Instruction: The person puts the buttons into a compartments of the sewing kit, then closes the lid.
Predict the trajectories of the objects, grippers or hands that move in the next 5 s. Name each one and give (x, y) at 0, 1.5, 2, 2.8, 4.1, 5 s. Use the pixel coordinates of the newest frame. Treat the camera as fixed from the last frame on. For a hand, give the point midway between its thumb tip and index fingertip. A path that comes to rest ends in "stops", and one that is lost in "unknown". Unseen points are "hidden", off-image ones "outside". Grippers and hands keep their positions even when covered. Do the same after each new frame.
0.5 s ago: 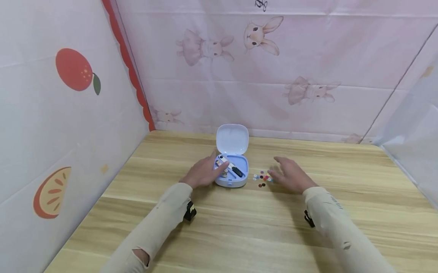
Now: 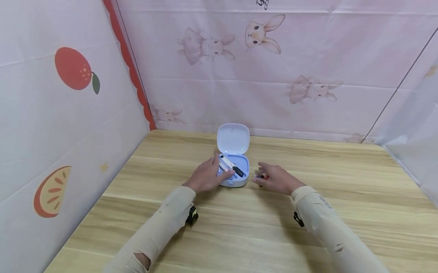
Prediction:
left hand: (222, 161) (231, 167) stops
right hand: (253, 171) (245, 171) (245, 172) (245, 171) (263, 160) (267, 173)

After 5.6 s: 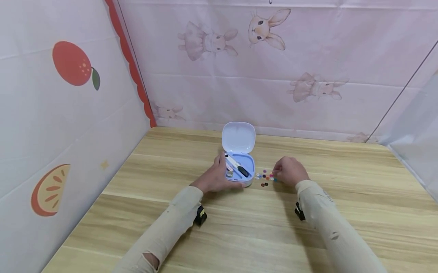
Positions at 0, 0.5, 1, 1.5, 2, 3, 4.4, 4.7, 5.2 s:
yellow button: (270, 172) (270, 172) (276, 171) (278, 171) (276, 169) (250, 170) stops
right hand: (271, 174) (270, 173) (273, 172) (275, 172) (274, 167) (247, 167) (248, 167) (254, 161) (272, 170)

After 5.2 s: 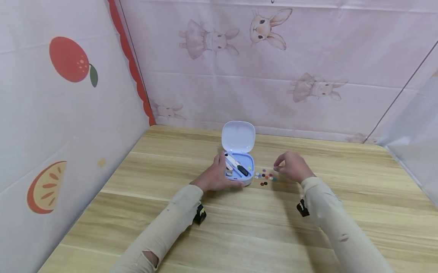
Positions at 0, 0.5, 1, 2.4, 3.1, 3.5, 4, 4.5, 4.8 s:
green button: (274, 180) (275, 180) (276, 179) (278, 176) (269, 164) (256, 160) (250, 164) hidden hidden
right hand: (272, 169) (271, 179) (274, 177) (278, 176) (268, 165) (254, 162) (248, 164) stops

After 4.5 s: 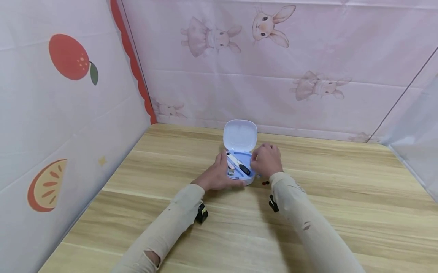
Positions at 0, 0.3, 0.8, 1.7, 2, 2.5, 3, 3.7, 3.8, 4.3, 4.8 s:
white button: (273, 177) (273, 177) (273, 177) (273, 177) (273, 177) (273, 177) (276, 177) (281, 174) stops
right hand: (251, 164) (251, 164) (250, 164) (262, 157) (270, 165) (272, 175) (273, 175) (277, 174) stops

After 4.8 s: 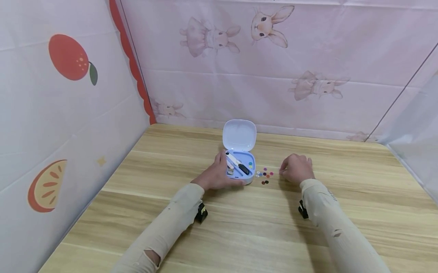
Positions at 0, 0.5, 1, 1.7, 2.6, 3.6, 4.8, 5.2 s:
white button: (280, 172) (277, 168) (259, 161) (248, 162) stops
right hand: (279, 173) (276, 168) (257, 161) (245, 163) (244, 162) (255, 158) (271, 172) (272, 172)

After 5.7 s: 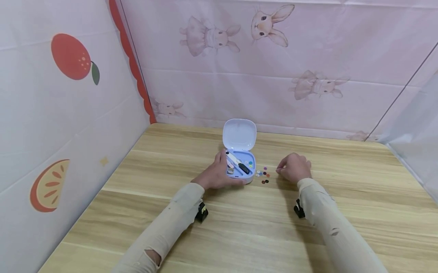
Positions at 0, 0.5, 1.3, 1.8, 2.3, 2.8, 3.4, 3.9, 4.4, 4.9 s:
pink button: (277, 171) (278, 171) (271, 163) (257, 157) (251, 159) stops
right hand: (274, 171) (276, 172) (268, 163) (254, 157) (248, 159) (248, 160) (249, 161) (247, 162) (254, 157) (267, 166)

